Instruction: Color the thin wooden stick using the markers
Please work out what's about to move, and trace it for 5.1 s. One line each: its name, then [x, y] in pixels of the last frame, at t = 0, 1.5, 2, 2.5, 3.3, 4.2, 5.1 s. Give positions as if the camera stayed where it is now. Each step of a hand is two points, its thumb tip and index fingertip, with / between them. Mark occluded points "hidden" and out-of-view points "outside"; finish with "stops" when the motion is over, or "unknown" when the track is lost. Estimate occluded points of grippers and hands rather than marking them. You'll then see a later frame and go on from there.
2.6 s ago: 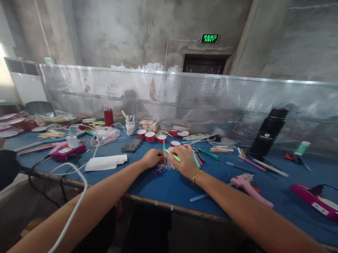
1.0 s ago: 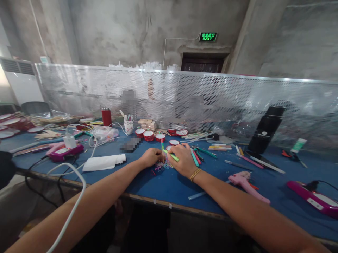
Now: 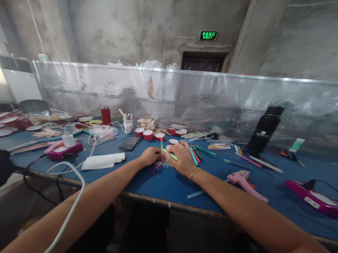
light green marker: [171, 155] [172, 153] [171, 153] [171, 152] [171, 152] [171, 153] [185, 134]
left hand: [165, 155]/[163, 160] [165, 155]/[163, 160] [166, 155]/[163, 160] [165, 156]/[163, 160] [166, 156]/[163, 160] [165, 156]/[163, 160] [165, 148]/[163, 153]
right hand: [168, 153]/[169, 155] [169, 152]/[170, 154] [168, 152]/[169, 154] [168, 151]/[168, 152] [168, 151]/[169, 152] [169, 151]/[170, 153] [190, 133]/[184, 133]

